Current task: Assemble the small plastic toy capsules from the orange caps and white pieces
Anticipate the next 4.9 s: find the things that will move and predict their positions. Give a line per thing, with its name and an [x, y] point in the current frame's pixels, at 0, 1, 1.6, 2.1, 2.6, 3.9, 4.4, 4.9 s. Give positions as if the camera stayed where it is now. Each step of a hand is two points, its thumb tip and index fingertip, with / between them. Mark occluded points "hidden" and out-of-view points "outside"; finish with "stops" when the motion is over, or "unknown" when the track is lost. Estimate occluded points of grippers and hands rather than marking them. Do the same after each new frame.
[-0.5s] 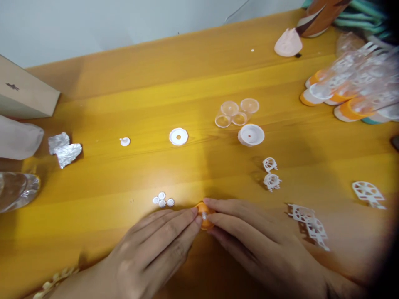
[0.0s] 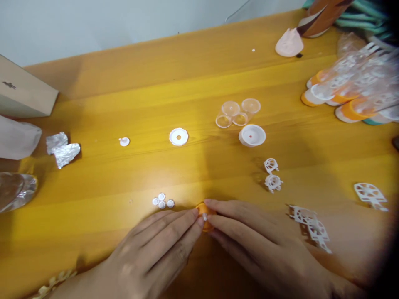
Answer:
orange cap: [205, 217] [205, 218] [205, 219] [200, 240] [199, 243] [203, 229] [204, 228] [203, 238]
small white gear: [155, 201] [155, 201] [157, 201] hidden hidden [204, 221] [204, 219] [206, 229]
small white gear: [161, 204] [161, 204] [161, 204] [161, 204] [161, 204] [163, 205] [177, 222] [195, 246]
left hand: [185, 246]/[203, 225] [147, 213]/[158, 200] [147, 217]/[156, 205] [178, 254]/[192, 240] [177, 260]/[192, 244] [159, 214]/[164, 205] [155, 226]/[164, 217] [175, 294]/[198, 258]
right hand: [220, 231]/[206, 221] [220, 227]/[206, 223] [219, 230]/[207, 222] [209, 249]/[197, 247] [209, 249]/[200, 246] [215, 236]/[202, 216] [213, 236]/[201, 218] [210, 244]/[202, 233]

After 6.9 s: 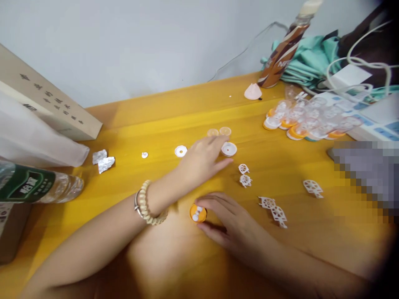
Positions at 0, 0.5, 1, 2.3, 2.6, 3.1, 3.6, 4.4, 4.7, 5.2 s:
orange cap: [198, 213] [199, 213] [198, 212] [204, 208] [204, 210] [205, 216] [204, 218] [205, 219] [204, 216] [206, 215]
white round cap: [229, 149] [190, 178] [183, 195] [196, 210] [197, 213] [197, 215] [196, 218] [197, 219] [192, 209] [194, 211]
small white gear: [195, 218] [197, 217] [196, 217] hidden hidden hidden hidden hidden [201, 223] [203, 221]
left hand: [231, 157]/[230, 139] [181, 176]/[192, 158] [177, 199]/[185, 186] [192, 224]/[200, 203] [194, 227]/[202, 205] [198, 230]/[202, 207] [202, 230]/[201, 213] [199, 235]/[202, 215] [190, 218]/[196, 201] [190, 217]/[198, 201]
right hand: [206, 218]/[197, 212] [205, 218]/[198, 214] [205, 221]/[201, 208] [205, 220]/[203, 204] [204, 223]/[199, 207] [203, 226]/[200, 213] [201, 228]/[201, 216] [202, 236]/[201, 221] [202, 231]/[202, 212] [204, 229]/[207, 214]

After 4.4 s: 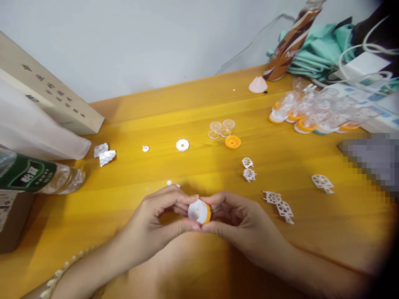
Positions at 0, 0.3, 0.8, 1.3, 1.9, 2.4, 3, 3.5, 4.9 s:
white round cap: [198, 212] [193, 201] [195, 203] [198, 205] [200, 209] [200, 211] [200, 214] [199, 218] [190, 218]
left hand: [200, 227]/[203, 208] [190, 210]/[197, 192] [191, 209]/[199, 194] [194, 213]/[201, 195] [196, 219]/[203, 197] [192, 222]/[203, 200] [193, 224]/[204, 202] [192, 227]/[205, 205] [182, 228]/[192, 204]
right hand: [202, 228]/[202, 213] [202, 224]/[203, 204] [204, 222]/[208, 206] [205, 224]/[207, 209] [205, 224]/[205, 209] [205, 224]/[205, 210] [205, 227]/[201, 215] [205, 228]/[202, 221] [209, 223]/[207, 202]

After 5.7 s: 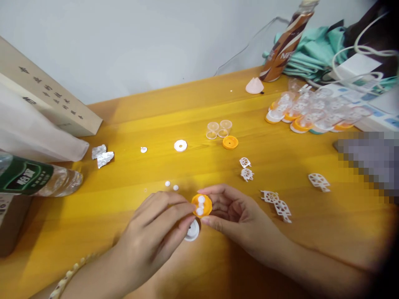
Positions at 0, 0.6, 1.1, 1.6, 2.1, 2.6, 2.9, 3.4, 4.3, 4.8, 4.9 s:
orange cap: [201, 205] [203, 209] [204, 208] [202, 211] [208, 195] [207, 198] [207, 202] [207, 209] [203, 207] [205, 215] [205, 215]
white round cap: [191, 229] [191, 229] [191, 229] [191, 229] [189, 224] [191, 199] [196, 203] [199, 210] [186, 224] stops
small white gear: [201, 199] [204, 206] [204, 204] [203, 207] [210, 190] [208, 193] [207, 197] [205, 199] [203, 201] [204, 210] [204, 211]
small white gear: [199, 211] [200, 212] [199, 213] [200, 215] [206, 198] [204, 202] [204, 208] [202, 208] [198, 208] [197, 216] [197, 217]
left hand: [186, 220]/[196, 210] [194, 218]/[199, 215] [197, 217]/[202, 210] [199, 214]/[197, 219] [189, 231]/[199, 217] [192, 208]/[197, 188] [192, 216]/[198, 193] [190, 222]/[203, 200] [192, 217]/[199, 209] [195, 221]/[203, 216] [196, 220]/[203, 216]
right hand: [203, 219]/[201, 197] [203, 222]/[210, 212] [203, 221]/[210, 210] [202, 226]/[209, 211] [208, 205]/[216, 191] [206, 212]/[216, 201] [205, 218]/[212, 204] [204, 220]/[201, 209] [204, 220]/[208, 201] [203, 211]/[215, 213] [203, 212]/[216, 212]

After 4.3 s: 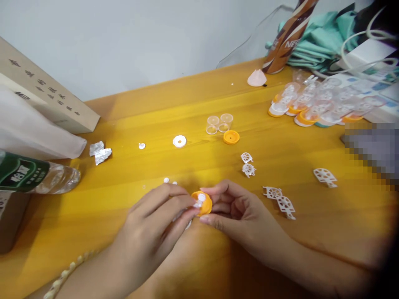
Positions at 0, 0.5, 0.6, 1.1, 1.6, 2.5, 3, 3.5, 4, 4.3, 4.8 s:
orange cap: [202, 203] [204, 212] [204, 212] [205, 208] [204, 207] [203, 196] [206, 191] [206, 197] [205, 200] [205, 201] [206, 205]
white round cap: [186, 222] [186, 222] [186, 222] [186, 222] [186, 222] [186, 222] [189, 193] [196, 200] [197, 205] [199, 208] [199, 209]
small white gear: [202, 198] [203, 207] [203, 207] [206, 203] [207, 203] [206, 192] [209, 188] hidden hidden hidden hidden
small white gear: [197, 205] [196, 213] [196, 214] [201, 216] [202, 213] [200, 200] [203, 195] hidden hidden hidden hidden
left hand: [190, 214]/[198, 206] [194, 218]/[202, 213] [195, 217]/[202, 213] [198, 217]/[207, 214] [198, 211]/[200, 198] [191, 213]/[192, 191] [187, 203]/[192, 180] [193, 213]/[202, 190] [188, 216]/[202, 197] [188, 218]/[204, 199] [192, 222]/[205, 200]
right hand: [203, 217]/[208, 197] [202, 208]/[215, 209] [202, 209]/[215, 208] [205, 205]/[217, 205] [206, 204]/[218, 204] [206, 209]/[214, 195] [207, 201]/[218, 192] [204, 208]/[210, 198] [205, 208]/[202, 200] [204, 209]/[201, 201] [205, 212]/[201, 207]

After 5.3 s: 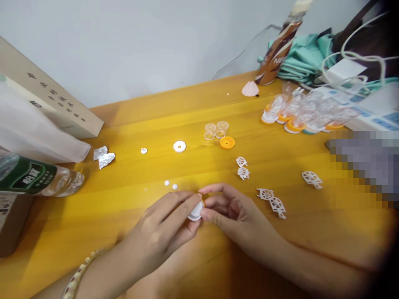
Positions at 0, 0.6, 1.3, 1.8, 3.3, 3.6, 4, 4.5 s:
large white lattice piece: [312, 179] [312, 179] [285, 174] [261, 142] [227, 158] [223, 164] [224, 165] [204, 185]
small white lattice piece: [243, 173] [243, 173] [243, 173] [243, 173] [198, 173] [195, 168] [199, 165] [180, 185]
small white lattice piece: hidden hidden hidden hidden hidden hidden [201, 182] [212, 204]
right hand: [201, 211]/[202, 195] [307, 180]/[314, 174] [295, 178]/[296, 178] [267, 146]/[275, 145] [230, 164]/[229, 151] [226, 171]/[224, 159] [227, 172]/[226, 165] [211, 192]/[207, 184]

